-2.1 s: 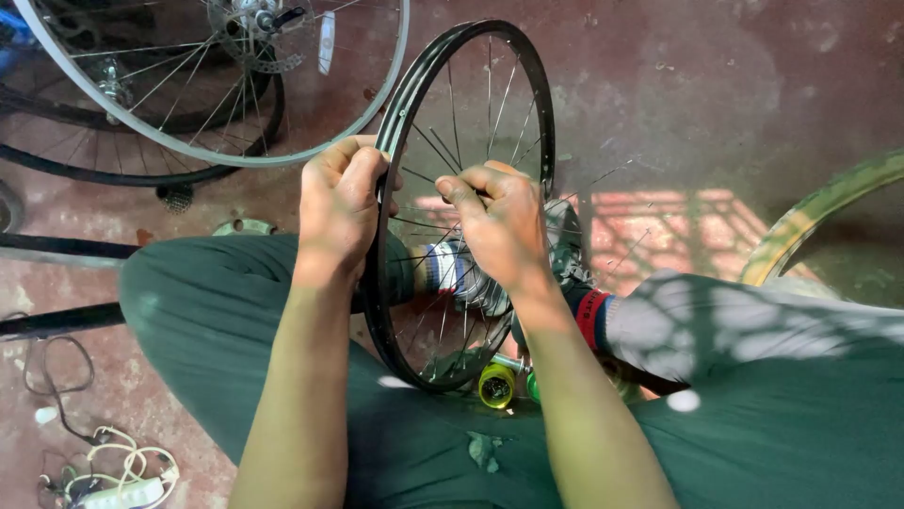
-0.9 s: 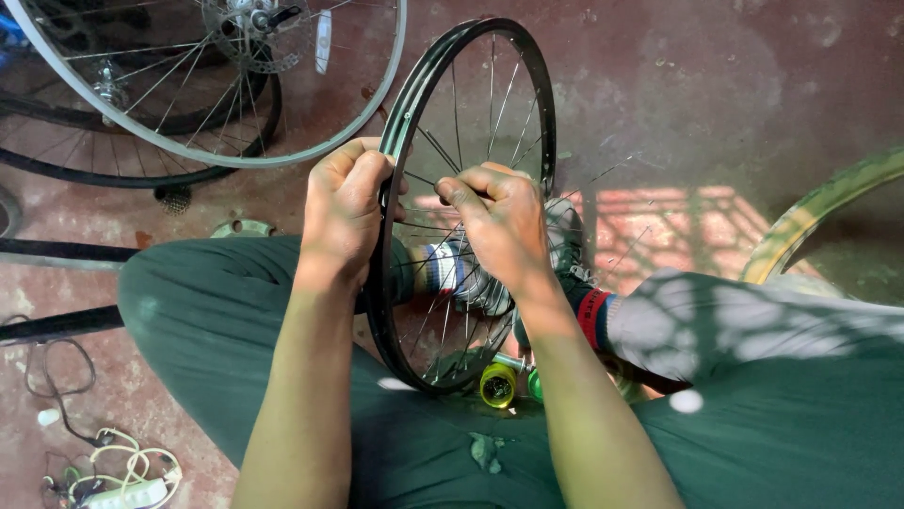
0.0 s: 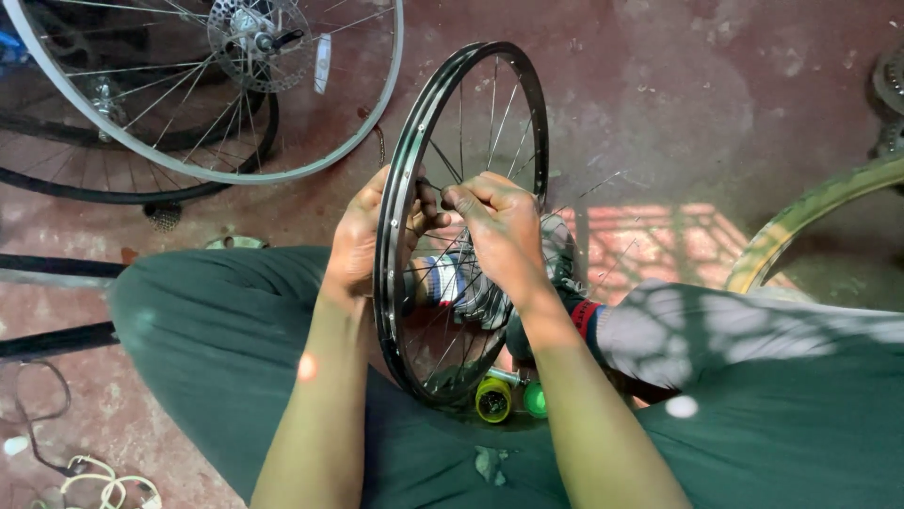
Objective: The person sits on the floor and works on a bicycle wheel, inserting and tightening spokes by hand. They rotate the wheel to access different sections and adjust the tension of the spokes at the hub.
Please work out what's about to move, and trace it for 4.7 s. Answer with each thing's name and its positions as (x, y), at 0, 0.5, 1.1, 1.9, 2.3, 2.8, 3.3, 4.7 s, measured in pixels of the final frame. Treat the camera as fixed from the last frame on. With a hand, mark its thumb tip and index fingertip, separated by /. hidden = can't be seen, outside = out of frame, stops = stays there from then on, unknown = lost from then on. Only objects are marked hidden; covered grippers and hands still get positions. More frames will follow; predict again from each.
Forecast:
left hand: (410, 195)/(423, 178) (418, 189)/(413, 198) (414, 192)/(407, 198) (413, 195)/(407, 208) (394, 176)/(394, 185) (399, 183)/(402, 183) (344, 153)/(405, 173) (433, 203)/(443, 208)
right hand: (452, 193)/(450, 211) (444, 197)/(443, 217) (443, 198)/(440, 216) (498, 209)/(491, 205) (516, 203)/(513, 206) (479, 196)/(469, 201) (472, 185)/(462, 206) (488, 162)/(481, 181)

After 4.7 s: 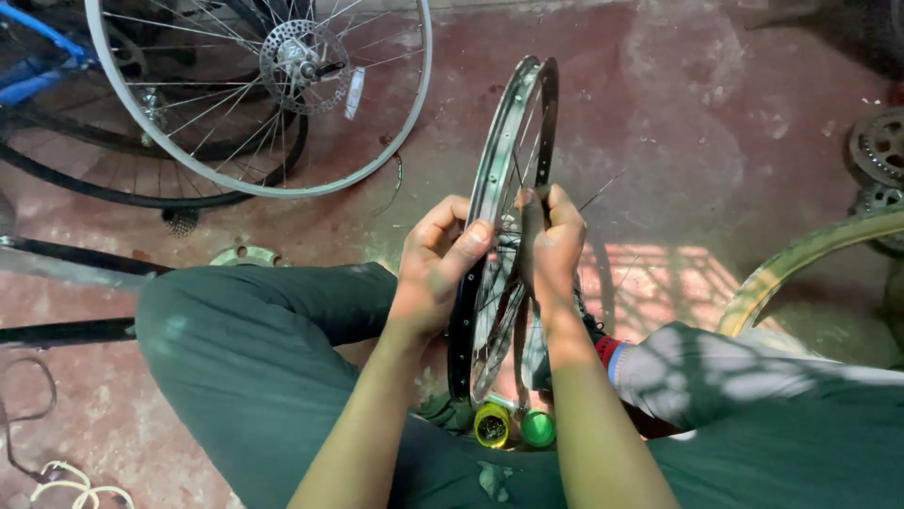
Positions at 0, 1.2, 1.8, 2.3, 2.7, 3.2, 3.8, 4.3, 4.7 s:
black-rimmed spoked bicycle wheel: (503, 233) (501, 260) (489, 269) (484, 268) (484, 267) (487, 272) (506, 276) (504, 272) (488, 266)
left hand: (488, 224)/(491, 230) (483, 222)/(504, 178) (483, 236)/(501, 190) (476, 237)/(494, 188) (478, 238)/(495, 191) (490, 242)/(511, 196) (524, 259)/(538, 211) (500, 250)/(517, 209) (449, 215)/(466, 210)
right hand: (526, 193)/(518, 209) (565, 207)/(560, 211) (596, 199)/(597, 188) (575, 214)/(576, 179) (581, 200)/(588, 189) (568, 184)/(561, 167) (545, 216)/(542, 227) (568, 205)/(569, 208) (484, 242)/(490, 260)

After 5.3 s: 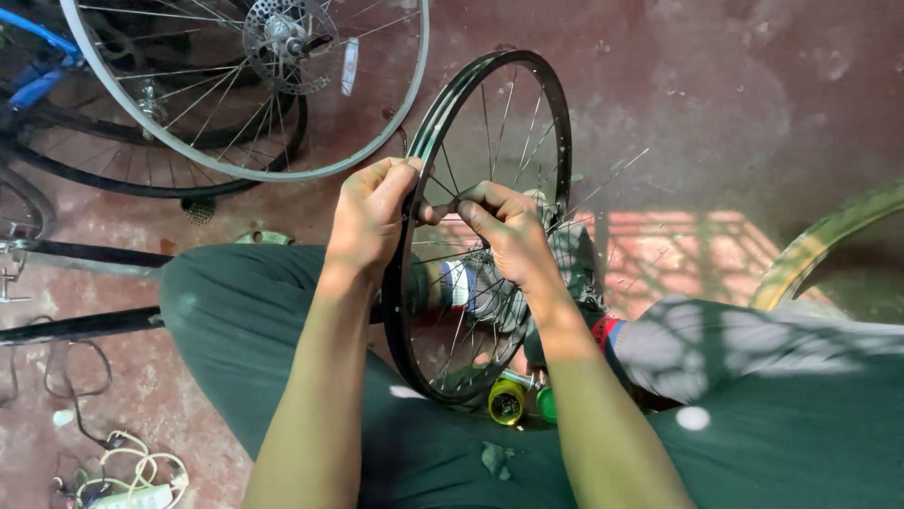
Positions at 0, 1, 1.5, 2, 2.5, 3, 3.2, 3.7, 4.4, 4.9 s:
right hand: (448, 208)/(438, 211) (444, 194)/(455, 231) (463, 184)/(465, 222) (460, 185)/(465, 227) (467, 183)/(474, 228) (470, 186)/(475, 228) (461, 188)/(468, 231) (465, 185)/(469, 228) stops

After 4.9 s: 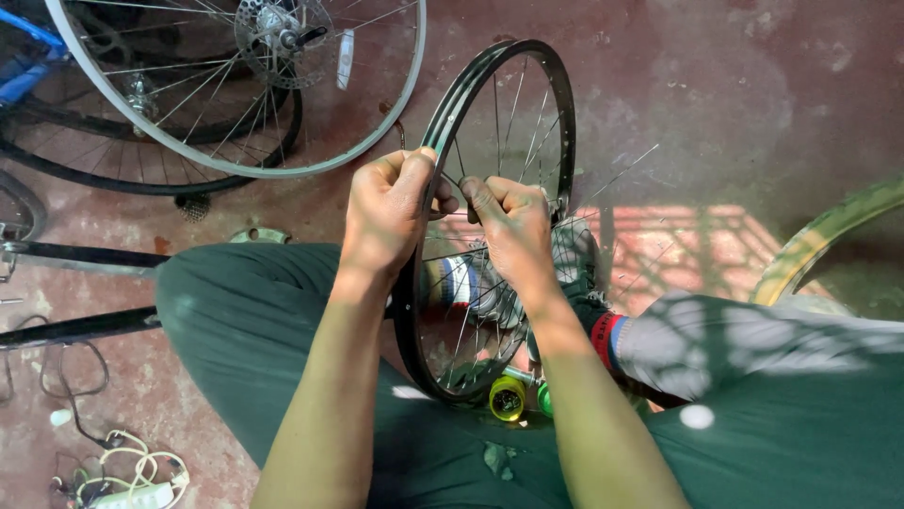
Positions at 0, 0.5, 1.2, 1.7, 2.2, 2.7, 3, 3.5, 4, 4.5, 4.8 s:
black-rimmed spoked bicycle wheel: (486, 222) (486, 234) (476, 232) (487, 226) (479, 225) (474, 228) stops
left hand: (427, 151)/(441, 185) (445, 160)/(452, 186) (426, 150)/(427, 175) (403, 168)/(430, 172) (431, 186)/(436, 188) (430, 187)/(429, 182) (426, 183)/(431, 184) stops
right hand: (469, 184)/(476, 227) (491, 167)/(476, 184) (487, 212)/(494, 242) (498, 210)/(515, 247) (485, 217)/(502, 249) (479, 214)/(498, 250) stops

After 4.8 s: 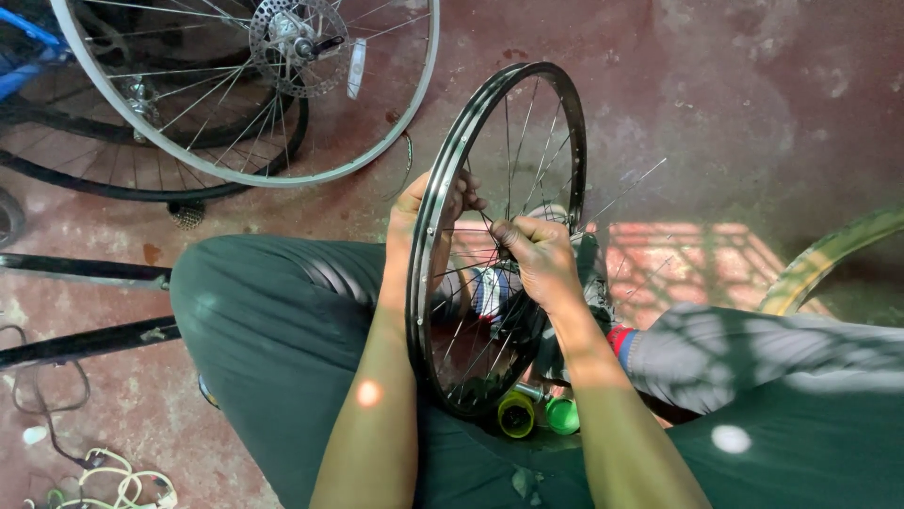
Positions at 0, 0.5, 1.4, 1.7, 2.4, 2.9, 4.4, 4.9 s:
black-rimmed spoked bicycle wheel: (496, 238) (494, 240) (488, 243) (487, 247) (463, 259) (478, 261) (469, 292) (491, 253)
left hand: (459, 193)/(459, 192) (459, 193)/(458, 190) (452, 189)/(447, 195) (445, 190)/(442, 198) (388, 197)/(409, 204) (434, 195)/(438, 194) (421, 298)/(434, 264) (427, 178)/(472, 194)
right hand: (496, 223)/(514, 259) (494, 224)/(512, 260) (531, 233)/(524, 227) (477, 222)/(474, 217) (432, 191)/(430, 204) (464, 191)/(472, 196) (462, 292)/(464, 254) (551, 252)/(559, 228)

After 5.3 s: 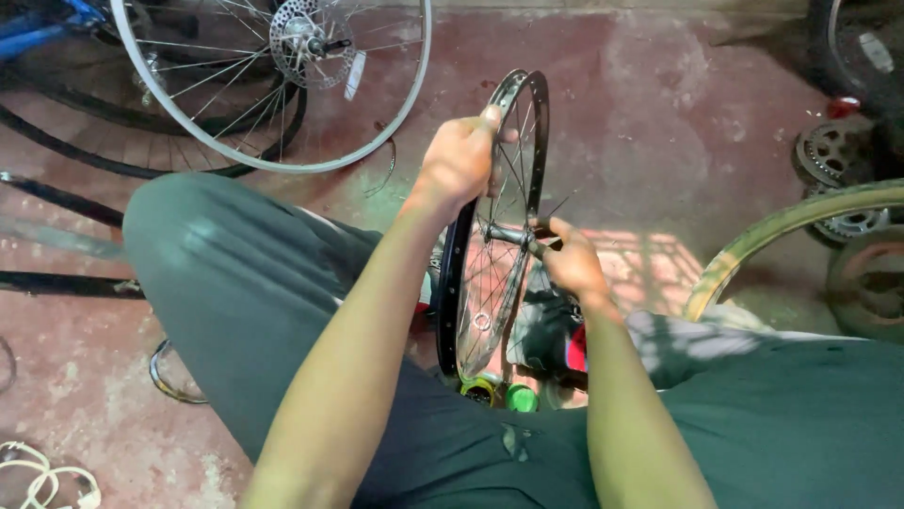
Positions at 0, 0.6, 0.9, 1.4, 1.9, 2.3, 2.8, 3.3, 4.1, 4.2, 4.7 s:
black-rimmed spoked bicycle wheel: (494, 226) (488, 204) (485, 199) (477, 187) (477, 171) (501, 176) (541, 162) (535, 171) (529, 176) stops
left hand: (491, 116)/(511, 140) (455, 195)/(451, 163) (455, 177)/(444, 159) (427, 160)/(427, 136) (372, 127)/(379, 93) (373, 137)/(371, 102) (458, 155)/(423, 98) (524, 206)/(499, 187) (488, 175)/(488, 184) stops
right hand: (536, 251)/(530, 230) (535, 224)/(536, 210) (534, 234)/(541, 222) (525, 235)/(534, 207) (537, 224)/(525, 204) (537, 211)/(531, 217) (574, 196)/(570, 205) (535, 210)/(534, 221) (563, 216)/(558, 196) (563, 215)/(556, 196) (543, 226)/(543, 196)

